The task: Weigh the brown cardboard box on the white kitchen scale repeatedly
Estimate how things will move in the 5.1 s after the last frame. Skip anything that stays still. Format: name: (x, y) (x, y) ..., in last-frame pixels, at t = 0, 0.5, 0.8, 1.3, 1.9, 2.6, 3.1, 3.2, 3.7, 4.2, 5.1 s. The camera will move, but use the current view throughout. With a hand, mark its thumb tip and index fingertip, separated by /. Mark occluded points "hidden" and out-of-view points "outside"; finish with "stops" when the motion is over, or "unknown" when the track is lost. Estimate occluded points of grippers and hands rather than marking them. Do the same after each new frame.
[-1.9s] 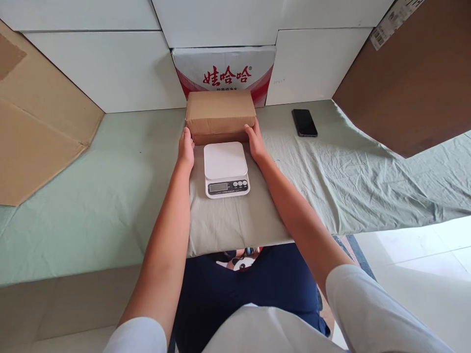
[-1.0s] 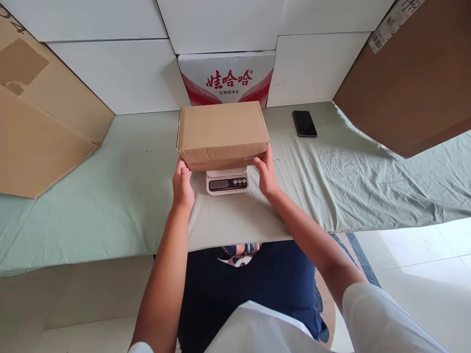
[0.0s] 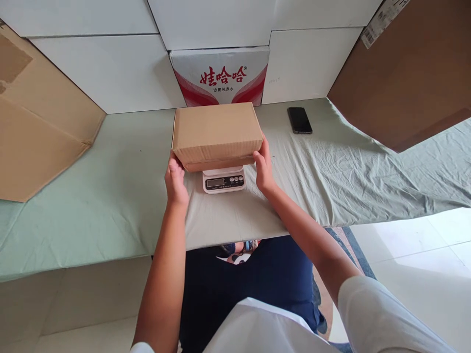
small brown cardboard box: (218, 136) (216, 104) (219, 114) (219, 115) (214, 124) (220, 137) stops
left hand: (171, 165)/(183, 146) (173, 125)/(187, 118) (185, 126)/(193, 122) (175, 126)/(188, 121) (165, 155)/(181, 139) (180, 164)/(188, 152) (175, 164)/(175, 146) (169, 163)/(169, 145) (174, 159)/(186, 145) (175, 159)/(190, 148) (170, 165)/(180, 144)
right hand: (255, 150)/(257, 129) (248, 117)/(250, 100) (243, 117)/(245, 107) (250, 121)/(249, 114) (245, 150)/(252, 120) (243, 163)/(256, 135) (255, 156)/(266, 132) (260, 152)/(270, 130) (258, 153)/(257, 130) (253, 159)/(258, 133) (264, 152)/(260, 131)

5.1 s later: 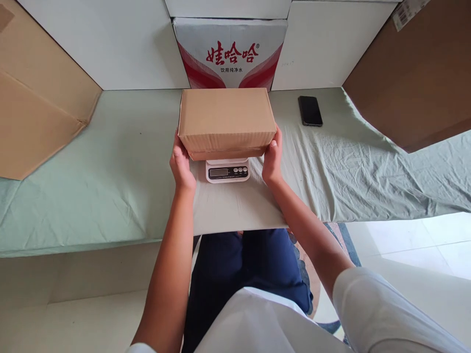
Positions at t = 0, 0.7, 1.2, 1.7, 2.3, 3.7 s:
small brown cardboard box: (227, 124) (223, 90) (220, 100) (225, 101) (224, 100) (226, 123)
right hand: (273, 143)/(269, 120) (265, 115)/(267, 86) (248, 105)/(250, 92) (252, 106)/(254, 97) (249, 105)/(251, 95) (259, 141)/(260, 121)

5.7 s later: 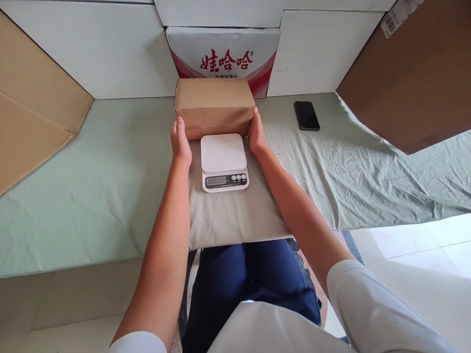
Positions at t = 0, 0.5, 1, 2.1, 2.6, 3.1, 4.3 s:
small brown cardboard box: (216, 108) (221, 107) (216, 96) (223, 130) stops
left hand: (178, 115)/(190, 116) (178, 117)/(191, 114) (173, 118)/(186, 109) (177, 171)/(188, 146) (177, 172)/(187, 145) (156, 170)/(163, 142) (173, 171)/(178, 143)

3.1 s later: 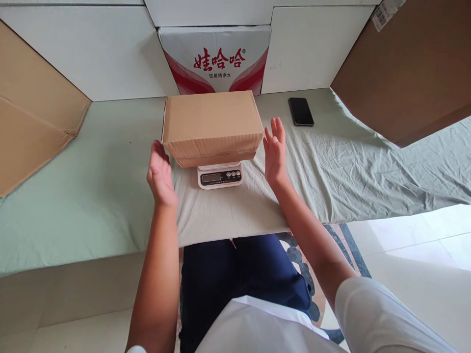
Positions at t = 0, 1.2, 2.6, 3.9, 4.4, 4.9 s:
small brown cardboard box: (213, 128) (213, 129) (213, 93) (213, 105) (209, 100) (213, 118)
left hand: (151, 168)/(158, 141) (167, 169)/(173, 142) (175, 107)/(184, 102) (167, 113)/(186, 108) (156, 115)/(182, 105) (145, 169)/(177, 140)
right hand: (273, 138)/(276, 116) (266, 141)/(264, 121) (243, 100)/(251, 76) unknown

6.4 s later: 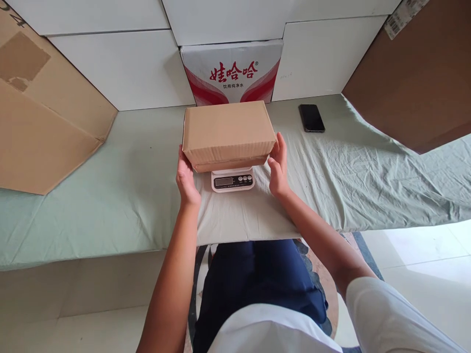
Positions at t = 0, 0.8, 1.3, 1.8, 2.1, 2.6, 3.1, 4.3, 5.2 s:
small brown cardboard box: (229, 136) (229, 136) (229, 136) (230, 136) (233, 112) (225, 114) (226, 114) (231, 132) (231, 135)
left hand: (176, 173)/(185, 145) (180, 172)/(193, 147) (173, 171)/(185, 145) (186, 168)/(195, 148) (185, 134)/(201, 124) (191, 128)/(202, 124) (189, 124)/(197, 119) (190, 173)/(197, 146) (193, 173)/(197, 148)
right hand: (268, 159)/(277, 133) (268, 157)/(271, 132) (273, 155)/(275, 129) (265, 153)/(266, 127) (271, 122)/(272, 97) (251, 115)/(251, 101) (256, 117)/(259, 102) (261, 158)/(264, 130) (262, 158)/(263, 133)

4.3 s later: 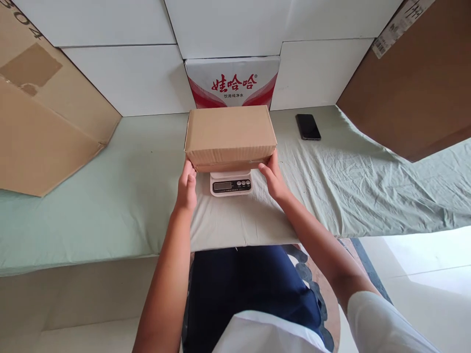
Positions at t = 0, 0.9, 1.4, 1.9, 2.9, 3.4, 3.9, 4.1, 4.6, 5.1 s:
small brown cardboard box: (230, 138) (230, 141) (229, 142) (228, 141) (225, 121) (227, 121) (227, 102) (229, 126) (228, 141) (228, 143)
left hand: (189, 177)/(197, 151) (192, 177)/(196, 153) (181, 176)/(184, 150) (186, 172)/(195, 150) (193, 131)/(200, 126) (195, 132)/(204, 128) (190, 138)/(196, 122) (188, 164)/(194, 140) (189, 174)/(195, 152) (191, 175)/(194, 153)
right hand: (259, 164)/(262, 137) (259, 164)/(261, 140) (274, 156)/(276, 137) (262, 156)/(261, 137) (250, 122)/(253, 117) (252, 126)/(251, 119) (257, 126)/(262, 107) (258, 155)/(265, 129) (255, 167)/(262, 143) (255, 167)/(261, 144)

